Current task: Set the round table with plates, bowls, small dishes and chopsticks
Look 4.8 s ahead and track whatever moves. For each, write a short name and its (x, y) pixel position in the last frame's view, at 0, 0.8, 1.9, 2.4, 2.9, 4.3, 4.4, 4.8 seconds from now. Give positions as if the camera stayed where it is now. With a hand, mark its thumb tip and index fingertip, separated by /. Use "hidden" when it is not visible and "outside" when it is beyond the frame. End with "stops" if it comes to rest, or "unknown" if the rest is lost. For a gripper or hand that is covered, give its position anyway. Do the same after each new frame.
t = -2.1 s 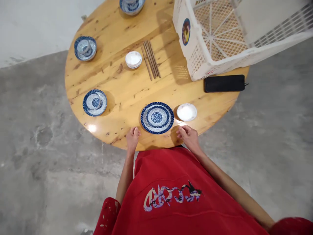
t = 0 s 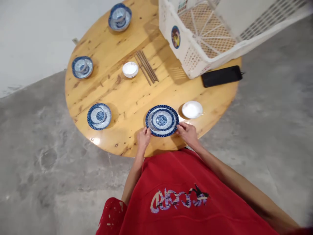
small white dish: (192, 110) (192, 110) (186, 113) (188, 113) (188, 117) stops
small white dish: (130, 69) (130, 69) (130, 69) (130, 69) (130, 69) (131, 70) (131, 73) (125, 117)
left hand: (149, 128)/(150, 135) (149, 128)/(148, 134) (149, 129)/(150, 135) (149, 130)/(150, 136) (137, 114)/(140, 118) (126, 78)/(126, 77) (126, 82)/(126, 82) (124, 124)/(124, 126)
right hand: (178, 126)/(176, 129) (191, 118)/(189, 124) (191, 119)/(191, 119) (192, 118)/(194, 118) (180, 92)/(178, 94) unknown

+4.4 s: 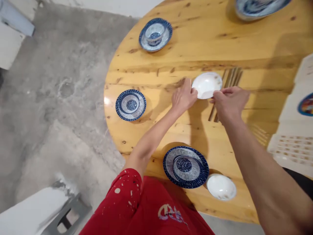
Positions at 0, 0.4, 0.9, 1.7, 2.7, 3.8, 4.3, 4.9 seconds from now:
small white dish: (207, 85) (153, 124) (146, 127) stops
left hand: (190, 90)/(190, 89) (146, 129)/(145, 131) (140, 132)/(140, 133) (139, 131)/(138, 132) (124, 136)/(125, 138) (108, 182)/(111, 183) (69, 157)/(74, 158) (75, 115)/(79, 117)
right hand: (209, 96)/(210, 96) (162, 126)/(164, 126) (155, 128)/(156, 129) (154, 130)/(155, 130) (152, 136)/(157, 139) (152, 200)/(157, 194) (89, 166)/(101, 162) (77, 127)/(86, 130)

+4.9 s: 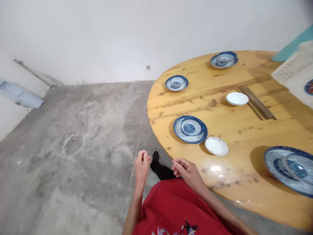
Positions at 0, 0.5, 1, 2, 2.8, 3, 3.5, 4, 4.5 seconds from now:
small white dish: (237, 99) (237, 99) (237, 99) (237, 99) (242, 97) (242, 94) (181, 102) (172, 100) (172, 101)
left hand: (146, 154)/(148, 156) (152, 123)/(153, 126) (163, 101)/(162, 105) (187, 93)/(184, 95) unknown
right hand: (172, 161)/(174, 166) (167, 120)/(166, 127) (171, 99)/(169, 105) (248, 97)/(243, 98) (251, 98)/(250, 98) (249, 96)/(246, 97) (189, 102)/(188, 103) (176, 98)/(175, 101) (175, 98)/(175, 101)

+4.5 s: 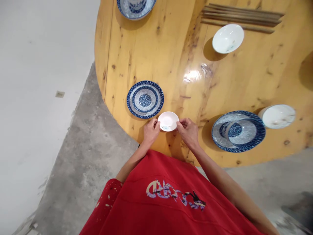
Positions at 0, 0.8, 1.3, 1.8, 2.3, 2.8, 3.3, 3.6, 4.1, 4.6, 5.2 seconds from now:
small white dish: (228, 39) (228, 39) (228, 39) (224, 38) (217, 52) (203, 73) (181, 67) (150, 50) (131, 36) (128, 35) (124, 34)
left hand: (158, 123)/(160, 125) (154, 122)/(155, 124) (180, 95)/(181, 99) (209, 46)/(204, 52) (203, 61)/(200, 61) (188, 78)/(189, 83) (168, 67)/(167, 77) (143, 48)/(141, 58) (128, 39)/(127, 45) (125, 35)/(126, 40) (121, 32)/(123, 37)
right hand: (177, 123)/(178, 124) (179, 119)/(179, 123) (223, 82)/(220, 86) (229, 49)/(228, 50) (218, 65)/(219, 63) (205, 85)/(206, 85) (187, 77)/(187, 79) (154, 64)/(153, 65) (135, 54)/(131, 51) (129, 53)/(126, 52) (125, 51)/(122, 51)

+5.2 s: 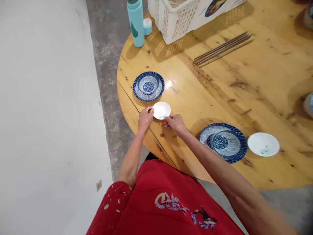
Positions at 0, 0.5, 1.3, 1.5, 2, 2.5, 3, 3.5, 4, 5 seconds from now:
left hand: (152, 110)/(155, 111) (152, 109)/(154, 110) (151, 108)/(153, 110) (151, 108)/(153, 111) (149, 108)/(151, 112) (148, 117)/(150, 119) (165, 130)/(166, 132) (273, 190)/(262, 190) outside outside
right hand: (164, 118)/(165, 121) (164, 118)/(164, 120) (162, 117)/(163, 119) (162, 118)/(162, 120) (163, 117)/(164, 122) (172, 146)/(172, 151) (188, 159)/(187, 163) (301, 220)/(279, 213) outside outside

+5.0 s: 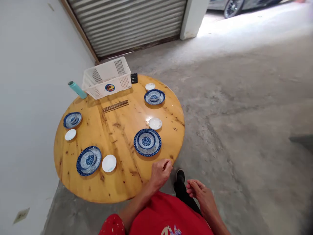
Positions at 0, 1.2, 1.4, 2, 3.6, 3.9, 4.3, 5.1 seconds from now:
pair of wooden chopsticks: hidden hidden hidden (118, 107) hidden (121, 92) (132, 94) (144, 83)
left hand: (170, 162)/(173, 169) (170, 111)/(174, 112) (163, 110)/(166, 111) (151, 104)/(152, 105) (149, 102)/(150, 102) (134, 101)/(133, 101) (134, 92)/(133, 93) (144, 82)/(145, 84)
right hand: (188, 180)/(187, 183) (177, 98)/(178, 103) (157, 91)/(158, 95) (125, 103)/(125, 105) unknown

